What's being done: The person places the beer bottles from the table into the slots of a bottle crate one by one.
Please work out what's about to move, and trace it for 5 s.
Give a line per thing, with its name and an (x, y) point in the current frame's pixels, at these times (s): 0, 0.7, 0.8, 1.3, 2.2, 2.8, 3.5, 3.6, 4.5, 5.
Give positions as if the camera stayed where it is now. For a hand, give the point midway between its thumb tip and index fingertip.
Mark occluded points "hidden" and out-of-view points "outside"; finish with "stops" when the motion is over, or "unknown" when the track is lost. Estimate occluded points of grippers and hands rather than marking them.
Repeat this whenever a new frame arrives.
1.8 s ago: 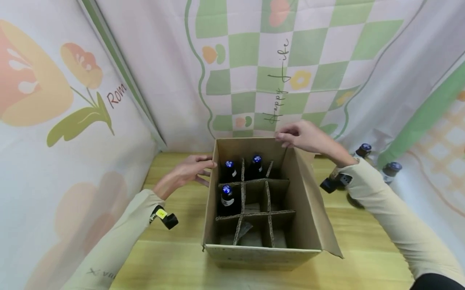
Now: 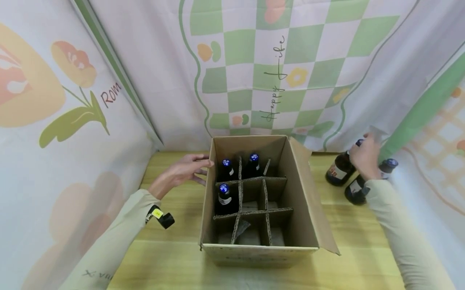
brown beer bottle with blue cap: (342, 166) (337, 162) (337, 162) (336, 162) (333, 153) (338, 147) (341, 140) (337, 140) (263, 163) (253, 176)
right hand: (369, 139) (358, 141) (358, 141) (356, 143) (358, 135) (367, 118) (366, 102) (363, 100) (273, 132) (257, 148)

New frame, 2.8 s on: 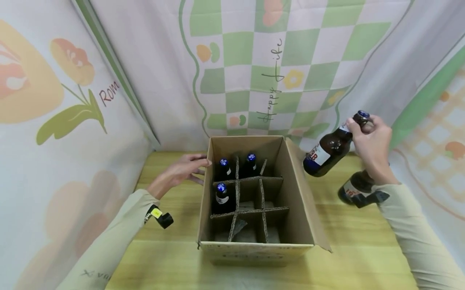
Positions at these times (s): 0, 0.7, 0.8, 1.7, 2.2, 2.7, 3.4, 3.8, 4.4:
brown beer bottle with blue cap: (333, 147) (336, 139) (333, 139) (261, 163) (251, 175) (249, 182) (249, 192) (249, 197) (249, 197)
right hand: (360, 119) (360, 104) (357, 102) (270, 132) (255, 148) (255, 160) (257, 178) (258, 183) (254, 164)

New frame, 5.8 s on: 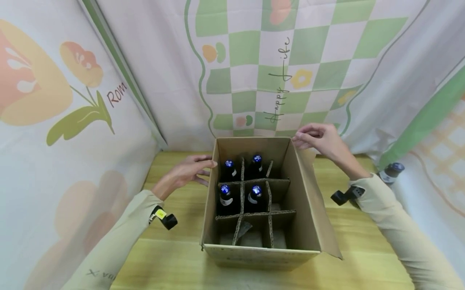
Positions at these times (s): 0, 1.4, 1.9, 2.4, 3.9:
brown beer bottle with blue cap: (382, 179) (371, 188) (358, 177) (356, 177) (352, 169)
right hand: (308, 135) (394, 166) (383, 155) (379, 155) (375, 140)

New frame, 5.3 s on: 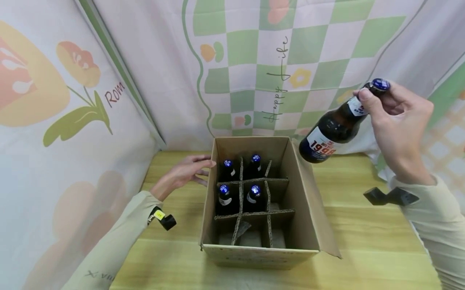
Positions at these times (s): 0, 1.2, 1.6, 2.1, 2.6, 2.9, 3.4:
brown beer bottle with blue cap: (338, 127) (269, 189) (257, 210) (252, 220) (253, 228) (251, 231) (253, 233)
right hand: (369, 90) (277, 162) (261, 182) (251, 198) (261, 223) (266, 228) unknown

